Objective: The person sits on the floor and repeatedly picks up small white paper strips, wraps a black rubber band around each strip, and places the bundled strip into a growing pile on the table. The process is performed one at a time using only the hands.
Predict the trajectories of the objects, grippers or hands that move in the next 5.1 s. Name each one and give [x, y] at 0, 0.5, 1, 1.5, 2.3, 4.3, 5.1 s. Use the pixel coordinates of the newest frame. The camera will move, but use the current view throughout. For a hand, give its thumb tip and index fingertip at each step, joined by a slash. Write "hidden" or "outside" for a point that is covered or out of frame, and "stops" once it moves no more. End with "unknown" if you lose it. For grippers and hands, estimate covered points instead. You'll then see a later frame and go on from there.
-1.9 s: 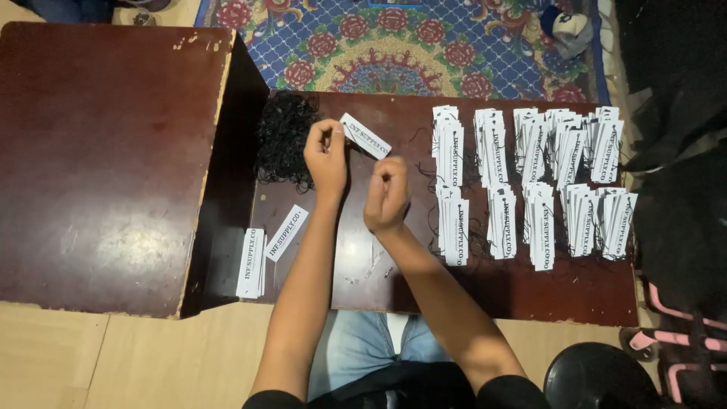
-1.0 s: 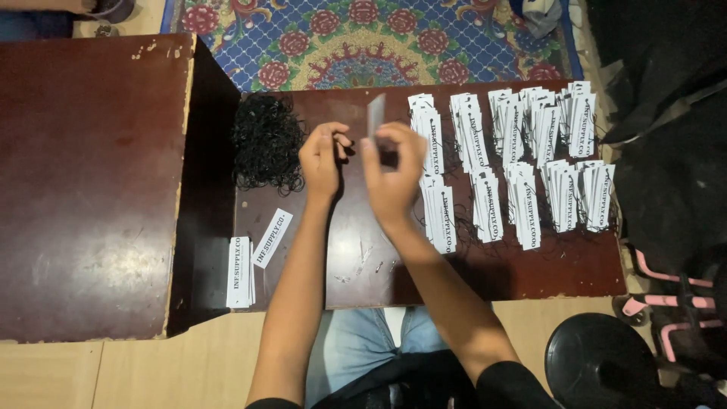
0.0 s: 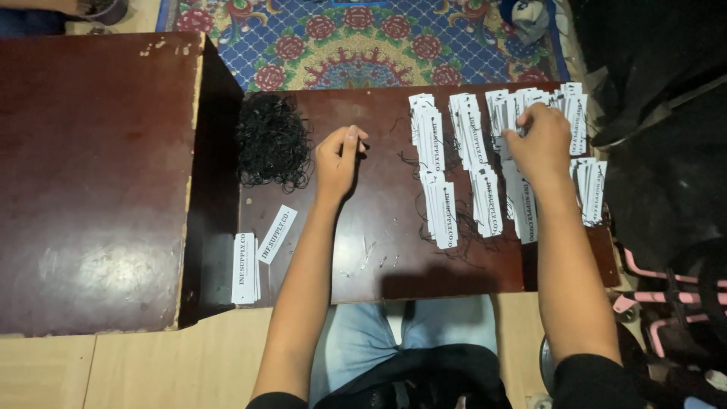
thin black band: hidden hidden hidden hidden hidden [333, 150] [349, 146]
left hand: [350, 126]/[366, 138] [357, 127]/[367, 137] [363, 131]/[371, 140] [381, 148]/[380, 152] [385, 158]/[379, 162] [363, 154]/[371, 157] [276, 125]/[298, 131]
right hand: [510, 134]/[522, 126] [504, 137]/[513, 133] [503, 135]/[513, 131] [465, 127]/[479, 118] [268, 189]/[261, 186] [347, 146]/[337, 139] [383, 134]/[377, 128]

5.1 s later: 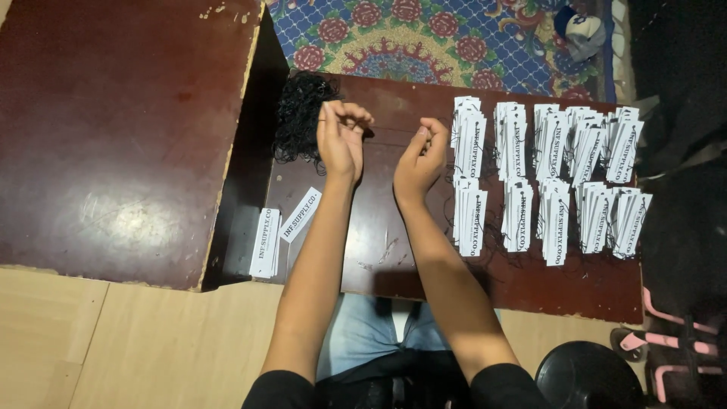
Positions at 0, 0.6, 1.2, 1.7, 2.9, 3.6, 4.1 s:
white printed paper tag: [264, 242] [264, 242] [264, 242] [264, 242] [274, 204] [418, 134] [419, 130]
left hand: [323, 104]/[344, 113] [351, 113]/[374, 134] [376, 120]/[394, 138] [396, 131]/[401, 120] [395, 135]/[398, 134] [404, 137]/[408, 131] [402, 120]/[407, 120]
right hand: [429, 129]/[425, 123] [391, 133]/[388, 125] [388, 130]/[387, 127] [406, 122]/[408, 122] [284, 199]/[291, 193] [417, 149]/[416, 124] [415, 135]/[421, 114]

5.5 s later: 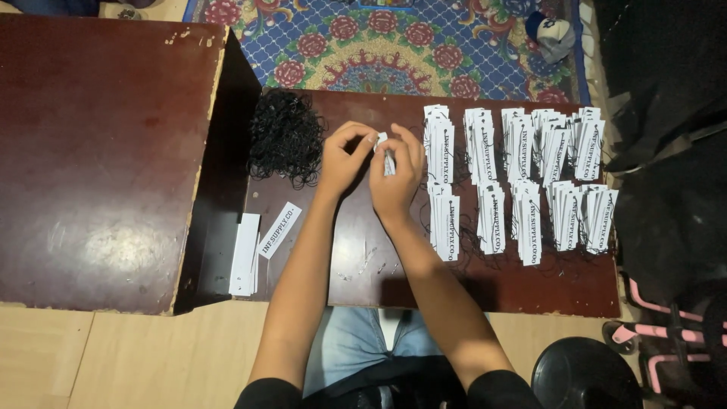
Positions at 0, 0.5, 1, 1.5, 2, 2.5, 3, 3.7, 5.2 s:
white printed paper tag: [386, 156] [360, 133] [372, 145] [436, 116] [639, 113] [598, 150] [598, 149] [595, 148] [590, 155]
left hand: [375, 134]/[379, 135] [336, 117]/[340, 113] [359, 123]/[360, 121] [362, 124]/[367, 132] [374, 129]/[376, 140] [376, 131]/[377, 143] [376, 132]/[377, 144] [378, 133]/[380, 144] [391, 149]/[387, 151]
right hand: [381, 146]/[381, 152] [368, 164]/[367, 169] [366, 157]/[374, 147] [423, 135]/[432, 129] [622, 131]/[638, 127] [586, 167]/[599, 165] [583, 160]/[601, 153] [587, 157]/[600, 148] [286, 175]/[279, 173]

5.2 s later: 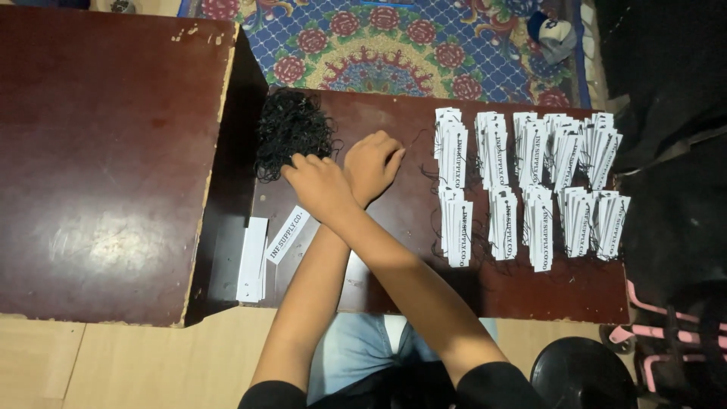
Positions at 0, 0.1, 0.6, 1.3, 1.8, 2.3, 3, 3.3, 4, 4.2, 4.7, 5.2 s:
thin black band: hidden hidden hidden [319, 164] [368, 149] [378, 136] [374, 154] [373, 158] [362, 172] [367, 164] [373, 146] [386, 146]
left hand: [403, 152]/[398, 154] [403, 152]/[398, 154] [403, 155]/[395, 155] [403, 152]/[386, 149] [395, 155]/[401, 145] [366, 132]/[381, 129] [318, 114]/[331, 136] [316, 114]/[328, 125] [335, 115]/[338, 118] [359, 122]/[361, 122] [368, 125]/[371, 127] [391, 139]/[390, 143]
right hand: [295, 177]/[288, 175] [294, 176]/[286, 173] [306, 165]/[312, 175] [317, 158]/[318, 154] [396, 148]/[392, 137] [403, 147]/[399, 138] [402, 151]/[397, 146] [402, 161]/[391, 162] [389, 179]/[382, 192] [386, 171]/[377, 174] [386, 159]/[376, 157] [391, 157]/[382, 155]

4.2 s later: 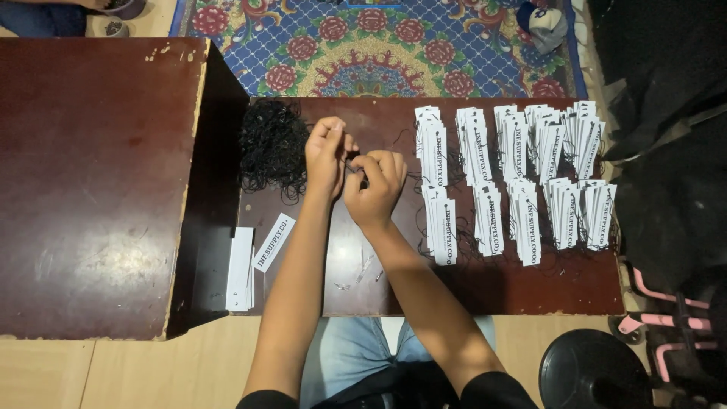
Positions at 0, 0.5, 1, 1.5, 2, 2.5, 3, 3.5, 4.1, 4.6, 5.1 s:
white printed paper tag: [240, 268] [240, 268] [240, 268] [240, 268] [240, 268] [240, 268] [240, 272] [249, 237] [370, 149] [374, 147] [375, 148]
thin black band: [346, 165] [351, 147] [363, 146] [364, 148] [364, 150] [368, 147] [372, 169] [374, 170] hidden hidden hidden
left hand: [337, 123]/[341, 124] [346, 126]/[350, 127] [370, 139]/[369, 142] [366, 138]/[367, 141] [364, 136]/[365, 140] [365, 138]/[365, 142] [367, 138]/[366, 143] [366, 137]/[365, 142] [365, 135]/[364, 137] stops
right hand: [363, 171]/[354, 174] [362, 158]/[352, 158] [368, 156]/[357, 154] [370, 157]/[359, 151] [372, 157]/[361, 153] [339, 169]/[332, 167] [246, 264]/[253, 230] [253, 234]/[260, 219] [381, 156]/[381, 144] [381, 153]/[376, 160] [387, 158]/[370, 136]

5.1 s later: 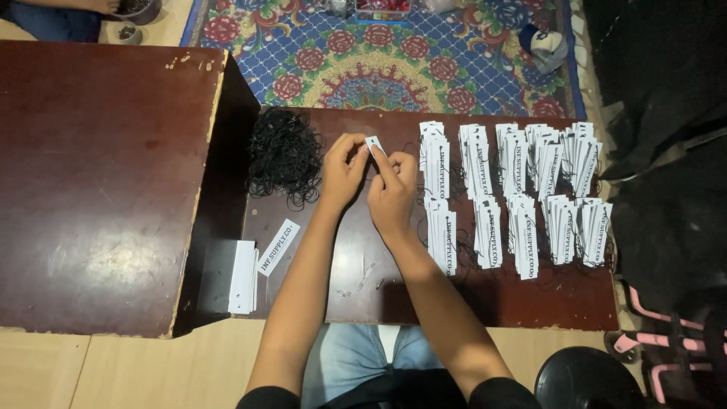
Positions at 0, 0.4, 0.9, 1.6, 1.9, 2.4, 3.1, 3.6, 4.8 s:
white printed paper tag: [378, 159] [381, 158] [373, 168] [371, 166] [357, 152] [362, 156] [367, 158] [395, 143] [570, 248]
left hand: [365, 147]/[369, 143] [360, 143]/[371, 142] [365, 146]/[371, 150] [361, 143]/[366, 142] [337, 133]/[341, 130] [344, 135]/[345, 130] [351, 138]/[347, 126] [353, 134]/[361, 132] [367, 145]/[370, 148]
right hand: [389, 170]/[374, 148] [388, 174]/[371, 150] [373, 165]/[377, 147] [370, 168]/[370, 176] [353, 194]/[353, 204] [358, 175]/[367, 164] [361, 173]/[370, 160] [390, 163]/[397, 151] [563, 248]/[567, 242]

